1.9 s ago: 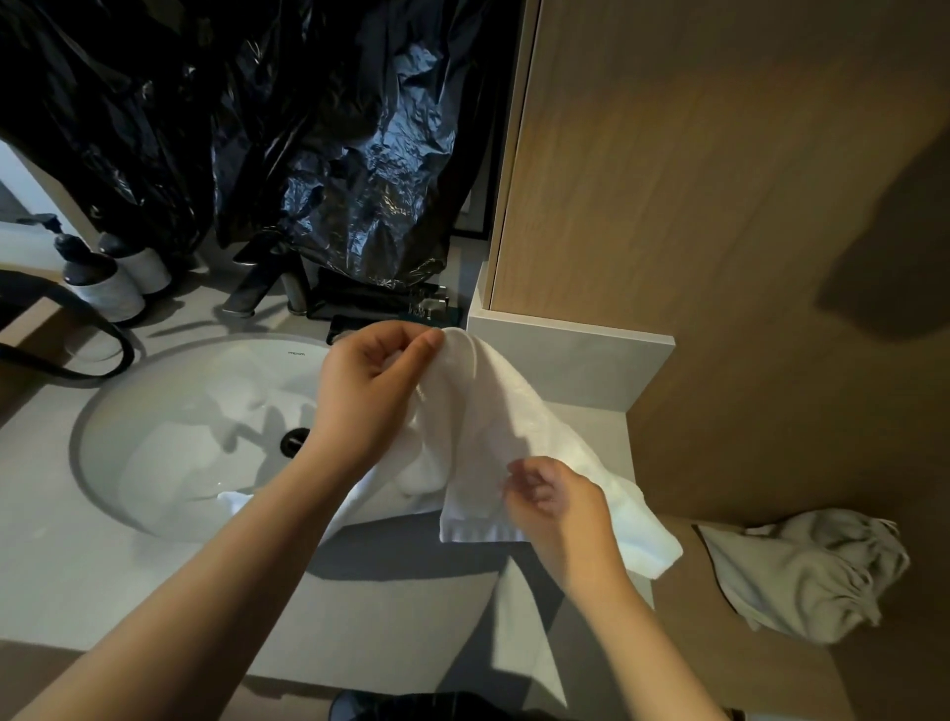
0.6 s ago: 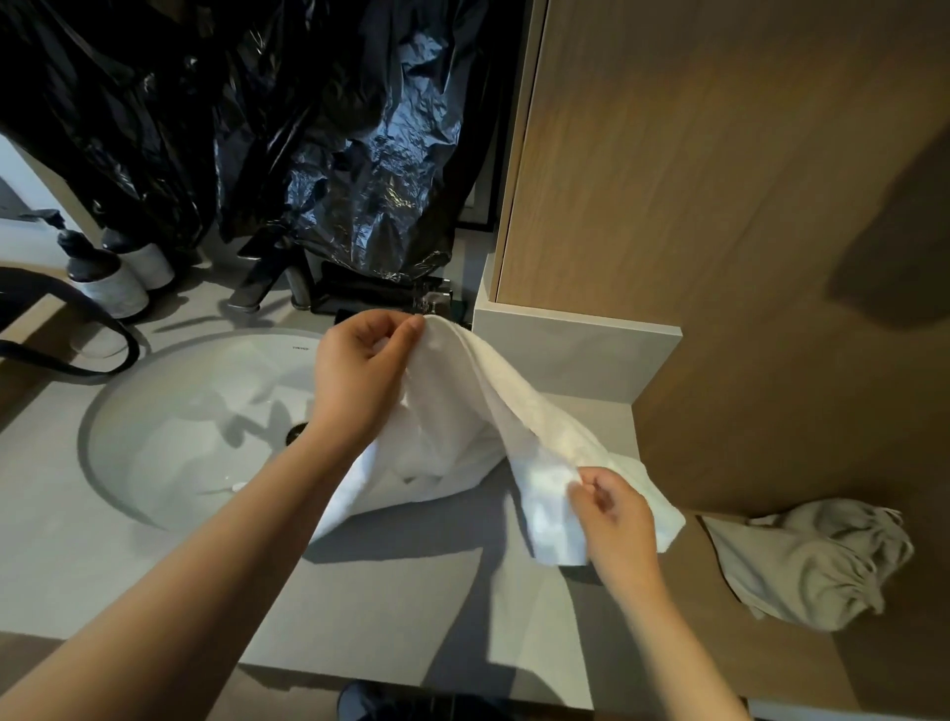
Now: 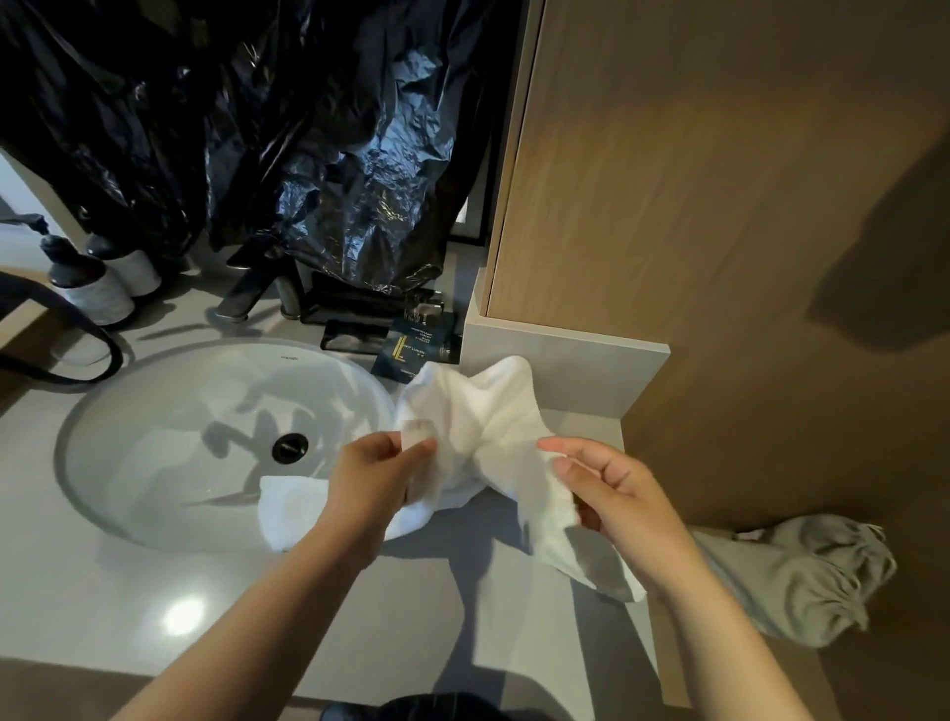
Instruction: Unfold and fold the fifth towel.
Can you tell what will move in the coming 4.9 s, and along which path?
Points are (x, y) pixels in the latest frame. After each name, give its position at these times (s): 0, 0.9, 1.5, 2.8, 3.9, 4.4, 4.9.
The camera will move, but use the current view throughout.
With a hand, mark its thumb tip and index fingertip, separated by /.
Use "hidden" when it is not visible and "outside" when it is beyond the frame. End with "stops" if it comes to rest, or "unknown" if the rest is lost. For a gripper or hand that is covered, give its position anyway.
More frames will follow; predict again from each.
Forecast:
white towel: (475, 446) (494, 452) (491, 466) (442, 449) (409, 412) (424, 410) (416, 431)
left hand: (427, 441)/(428, 457) (471, 418)/(489, 434) (470, 433)/(494, 447) (454, 258)/(462, 291) (361, 166)/(384, 188) (363, 179)/(382, 198) (375, 195)/(397, 209)
right hand: (553, 458)/(532, 443) (495, 433)/(507, 411) (494, 423)/(506, 427) (497, 291)/(498, 325) (532, 391)/(547, 418) (568, 422)/(565, 427) (548, 457)/(523, 463)

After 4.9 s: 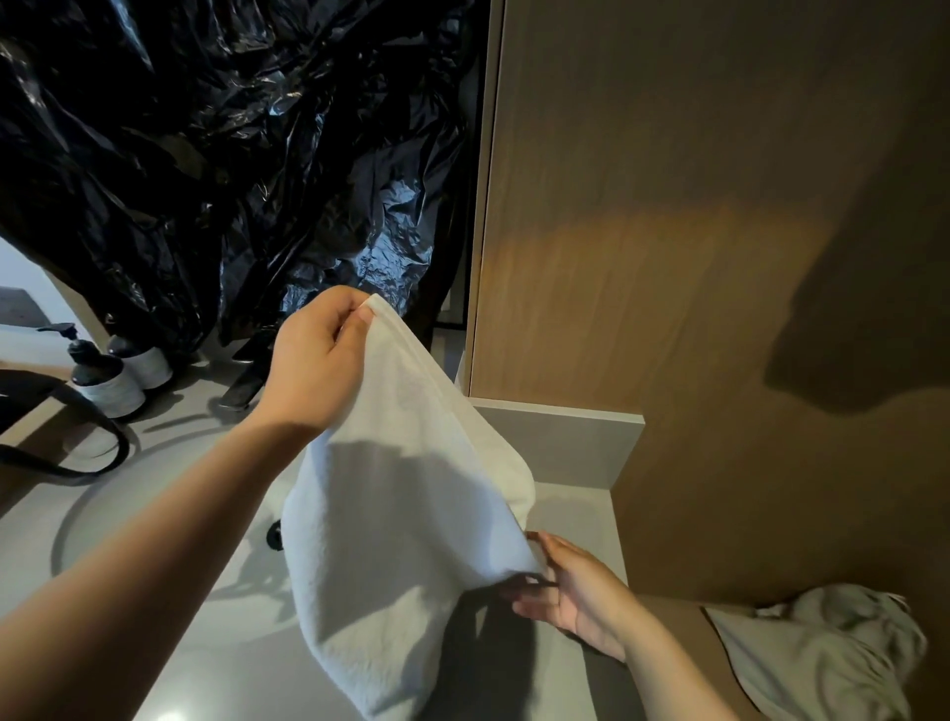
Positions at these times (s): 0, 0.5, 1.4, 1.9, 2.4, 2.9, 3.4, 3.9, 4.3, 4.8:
white towel: (398, 513) (394, 506) (449, 479) (462, 476) (556, 394) (536, 445) (491, 528) (501, 540) (493, 539) (518, 520)
left hand: (358, 305)/(377, 315) (353, 306)/(371, 317) (386, 294)/(403, 303) (378, 281)/(395, 287) (354, 224)/(372, 225) (357, 251)/(371, 253) (517, 387)/(519, 405) (516, 445)/(516, 435) (522, 462)/(482, 493) (494, 486)/(452, 517)
right hand: (531, 534)/(508, 541) (517, 543)/(504, 550) (633, 504)/(629, 514) (646, 492)/(647, 503) (813, 307)/(824, 301) (756, 354)/(766, 343) (586, 412)/(575, 390) (544, 410)/(537, 425) (570, 381)/(555, 395) (616, 342)/(603, 356)

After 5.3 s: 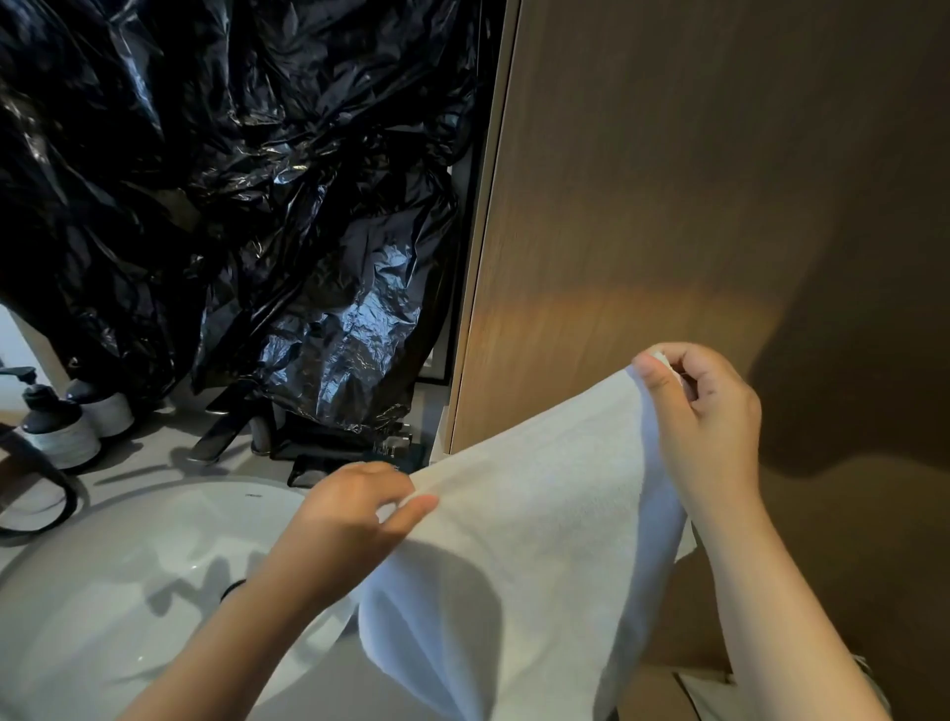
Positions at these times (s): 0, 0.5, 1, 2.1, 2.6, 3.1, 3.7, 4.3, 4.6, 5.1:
white towel: (534, 557) (520, 509) (521, 505) (502, 514) (485, 547) (450, 590) (448, 602) (463, 612) (475, 601) (484, 577)
left hand: (437, 494)/(394, 526) (404, 466)/(345, 481) (349, 396)/(336, 416) (324, 383)/(325, 387) (348, 397)/(357, 390) (474, 434)/(474, 419) (464, 486)/(460, 466) (475, 531)/(446, 548) (450, 536)/(403, 573) (414, 542)/(382, 561)
right hand: (643, 359)/(637, 364) (683, 345)/(674, 349) (707, 352)/(694, 357) (705, 403)/(695, 408) (672, 436)/(668, 458) (500, 470)/(487, 444) (479, 466)/(467, 465) (521, 443)/(510, 465) (555, 411)/(547, 445) (593, 392)/(581, 415)

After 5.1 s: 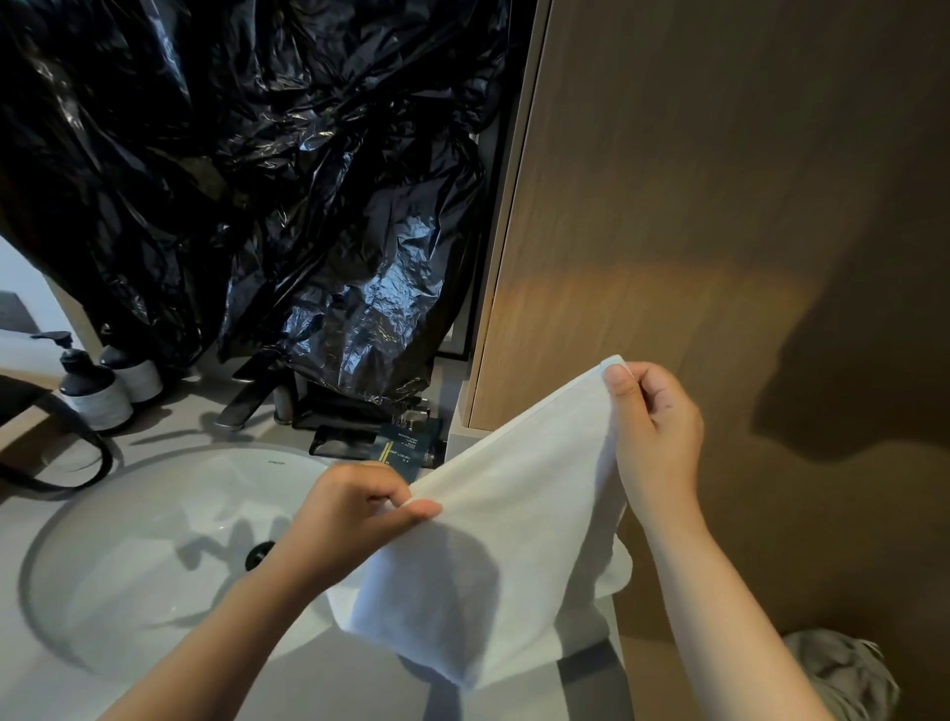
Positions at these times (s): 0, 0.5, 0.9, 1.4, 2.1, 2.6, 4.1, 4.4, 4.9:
white towel: (505, 543) (521, 520) (518, 526) (514, 530) (528, 515) (544, 530) (532, 449) (518, 442) (535, 452)
left hand: (436, 508)/(405, 525) (407, 499)/(385, 501) (394, 510)/(361, 517) (377, 528)/(368, 530) (409, 491)/(412, 461) (496, 477)/(485, 475) (335, 283)/(346, 286) (335, 271)/(348, 276) (379, 293)/(378, 304)
right hand: (619, 366)/(605, 389) (667, 354)/(649, 373) (654, 362)/(641, 380) (645, 364)/(633, 384) (626, 359)/(615, 379) (657, 349)/(642, 371) (774, 321)/(750, 335) (734, 326)/(714, 342) (803, 304)/(768, 358)

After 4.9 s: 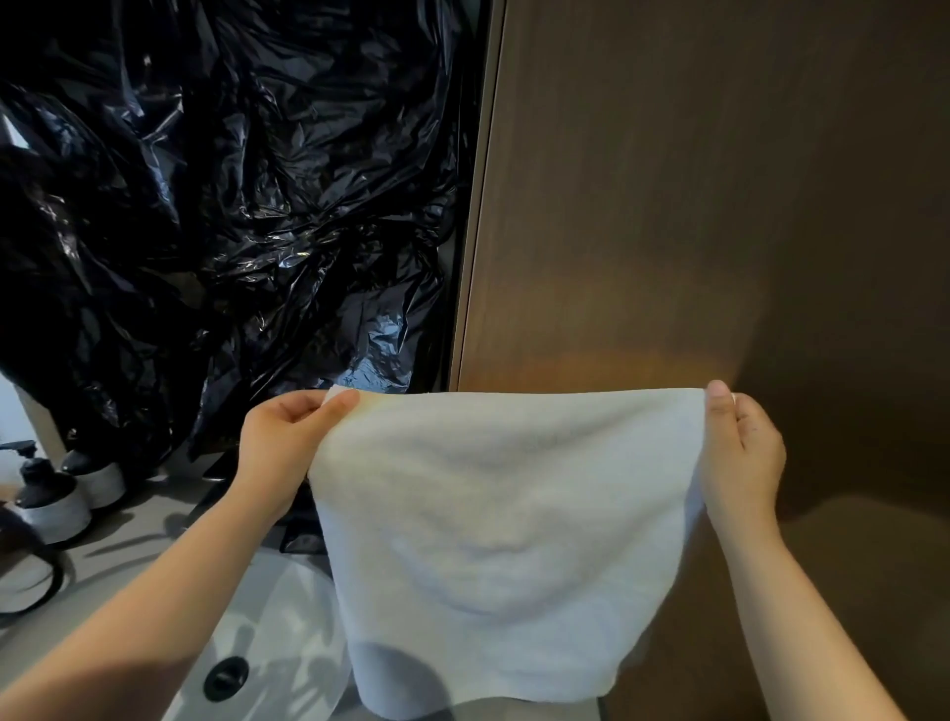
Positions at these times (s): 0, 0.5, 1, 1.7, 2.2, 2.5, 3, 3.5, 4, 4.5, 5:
white towel: (502, 538) (499, 524) (500, 604) (495, 627) (507, 623) (486, 630) (450, 642) (459, 659) (455, 658) (416, 580) (413, 580)
left hand: (350, 393)/(350, 403) (325, 368)/(314, 376) (302, 411)/(290, 430) (382, 479)/(365, 504) (407, 479)/(400, 506) (437, 493)/(433, 510) (441, 519)/(448, 525) (475, 572)/(476, 532) (447, 532)/(453, 508) (422, 484)/(426, 462) (398, 468)/(406, 446)
right hand: (720, 386)/(702, 432) (714, 392)/(697, 413) (775, 450)/(749, 483) (666, 516)/(667, 548) (642, 496)/(641, 485) (575, 503)/(558, 504) (494, 574)/(478, 532) (494, 549)/(494, 539) (500, 573)/(504, 566) (499, 616)/(518, 602) (529, 594)/(529, 562)

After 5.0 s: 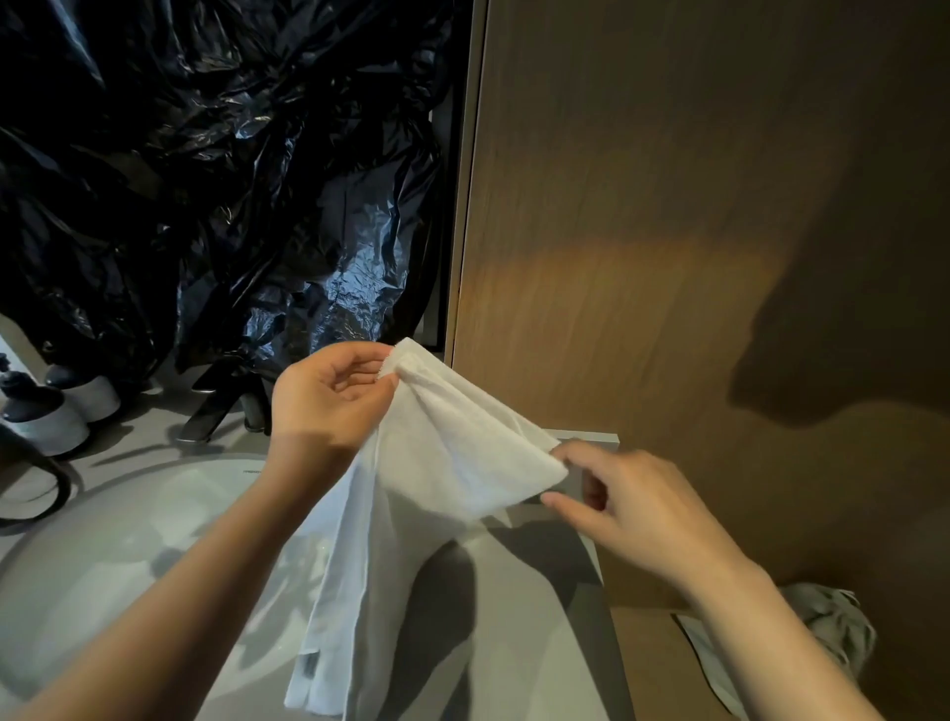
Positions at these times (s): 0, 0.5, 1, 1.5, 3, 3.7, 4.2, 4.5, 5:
white towel: (416, 491) (460, 503) (479, 496) (473, 491) (523, 570) (508, 669) (488, 673) (482, 671) (479, 667)
left hand: (394, 376)/(401, 351) (409, 398)/(430, 384) (417, 372)/(444, 387) (454, 296)/(435, 331) (457, 507)/(424, 535) (442, 610)/(443, 574) (370, 599)/(341, 589) (368, 602)/(351, 608) (375, 572)/(358, 573)
right hand: (539, 502)/(539, 470) (578, 418)/(576, 415) (601, 393)/(625, 424) (617, 390)/(639, 431) (580, 417)/(592, 448) (647, 583)/(657, 602) (500, 599)/(503, 573) (466, 588)/(475, 583) (474, 575)/(479, 580)

